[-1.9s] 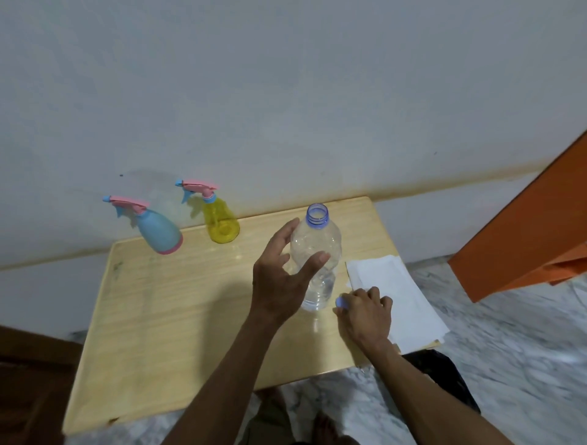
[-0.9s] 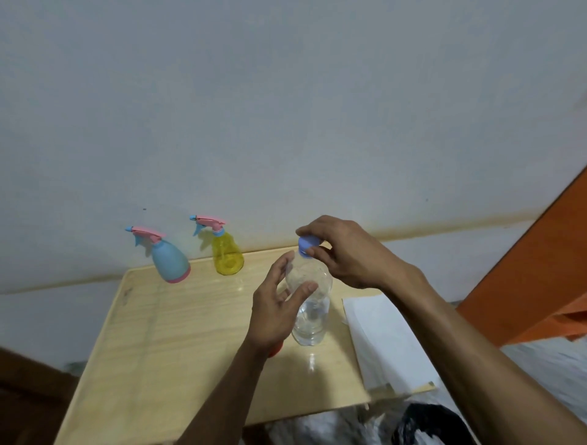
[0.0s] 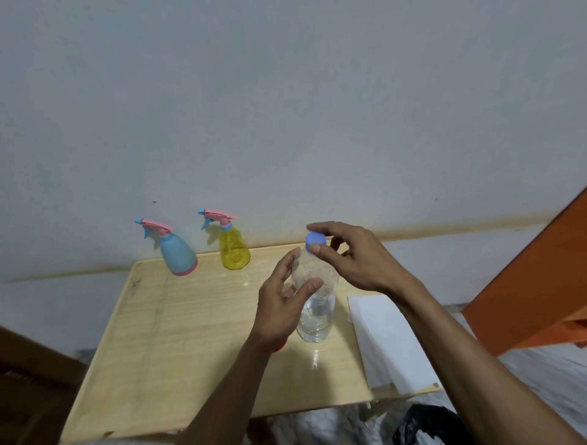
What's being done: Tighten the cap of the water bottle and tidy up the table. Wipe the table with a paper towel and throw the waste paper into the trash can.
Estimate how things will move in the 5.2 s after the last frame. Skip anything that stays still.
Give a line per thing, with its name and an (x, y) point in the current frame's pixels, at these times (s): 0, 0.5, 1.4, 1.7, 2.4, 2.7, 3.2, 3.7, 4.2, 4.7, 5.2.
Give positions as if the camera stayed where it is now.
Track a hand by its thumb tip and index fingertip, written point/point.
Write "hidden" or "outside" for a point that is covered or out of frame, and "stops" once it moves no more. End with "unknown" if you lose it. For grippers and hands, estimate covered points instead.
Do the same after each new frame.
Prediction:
blue bottle cap: (316, 239) (319, 242) (318, 245) (326, 255) (342, 181) (334, 169) (326, 169) stops
clear plastic water bottle: (316, 288) (316, 290) (316, 288) (319, 297) (333, 233) (327, 211) (322, 209) stops
red plastic funnel: (279, 344) (279, 344) (271, 332) (261, 340) (273, 269) (281, 253) (286, 256) (285, 259) stops
left hand: (318, 281)/(299, 249) (318, 283)/(303, 250) (273, 331)/(270, 324) (261, 335)/(260, 329) (271, 263)/(268, 258) (281, 248)/(278, 243) (286, 251)/(283, 246) (286, 254)/(277, 247) (299, 272)/(289, 258) (352, 331)/(350, 319) (396, 320)/(402, 307)
right hand: (310, 245)/(308, 230) (310, 246)/(315, 233) (300, 290)/(320, 237) (303, 297)/(328, 249) (320, 219)/(346, 174) (319, 198)/(338, 162) (314, 199)/(333, 161) (313, 201)/(333, 160) (361, 240)/(373, 228) (409, 365)/(415, 364) (415, 362)/(426, 360)

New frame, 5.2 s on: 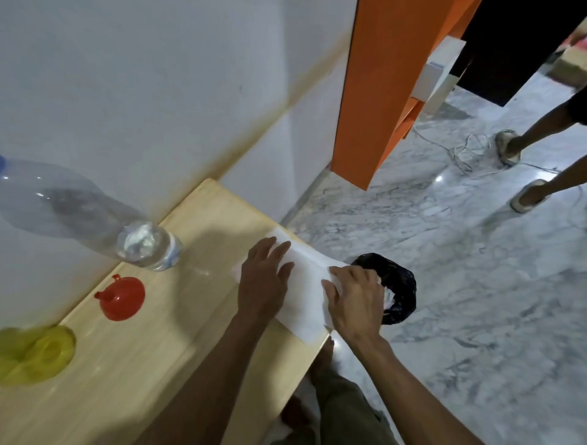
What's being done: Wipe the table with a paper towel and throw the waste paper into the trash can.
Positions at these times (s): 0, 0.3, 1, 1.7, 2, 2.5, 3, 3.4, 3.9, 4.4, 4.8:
white paper towel: (304, 289) (306, 288) (299, 283) (201, 321) (185, 333) (185, 328) (158, 343) (122, 369) (56, 440) outside outside
left hand: (288, 263)/(285, 244) (290, 268)/(289, 259) (279, 253)/(278, 254) (172, 312)/(170, 298) (159, 328)/(159, 308) (173, 341)/(178, 312) (143, 361)/(147, 328) (99, 392)/(96, 362) outside outside outside
right hand: (328, 285)/(335, 274) (329, 281)/(332, 278) (325, 259)/(330, 253) (229, 302)/(222, 298) (205, 326)/(201, 319) (187, 348)/(201, 317) (156, 369)/(173, 333) (119, 397)/(130, 360) outside/(54, 416) outside outside

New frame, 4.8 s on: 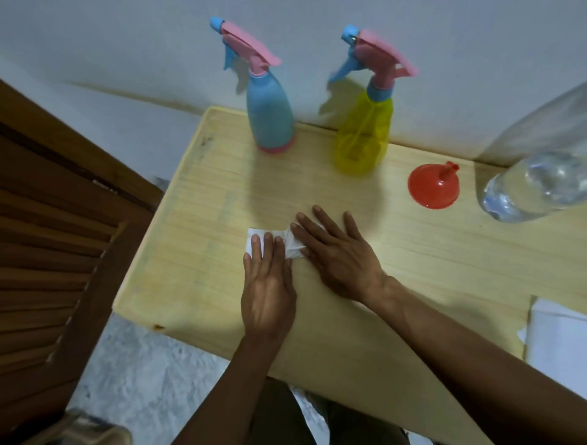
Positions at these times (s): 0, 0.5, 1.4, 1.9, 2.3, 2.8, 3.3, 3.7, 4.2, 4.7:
white paper towel: (283, 243) (356, 267) (347, 299) (255, 274) (215, 290) (294, 342) (390, 374) (421, 409) outside outside
left hand: (280, 262)/(275, 239) (359, 291)/(350, 264) (310, 305)/(335, 285) (233, 286)/(247, 265) (196, 314)/(206, 286) (286, 364)/(281, 334) (382, 396)/(372, 360) (410, 437)/(404, 397) outside outside
right hand: (308, 250)/(298, 227) (386, 280)/(373, 251) (348, 330)/(366, 304) (258, 297)/(274, 269) (233, 311)/(233, 279) (323, 361)/(310, 321) (428, 403)/(414, 355) (444, 443)/(449, 398) outside outside

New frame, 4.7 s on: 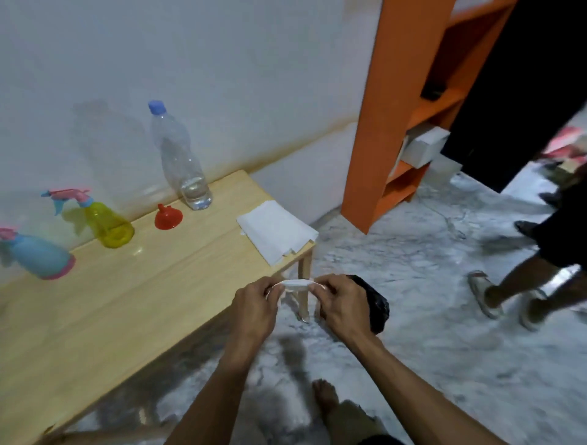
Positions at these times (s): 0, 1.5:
white paper towel: (297, 284) (380, 253)
left hand: (280, 284)/(283, 286) (372, 247)/(367, 248)
right hand: (314, 283)/(314, 285) (391, 251)/(392, 253)

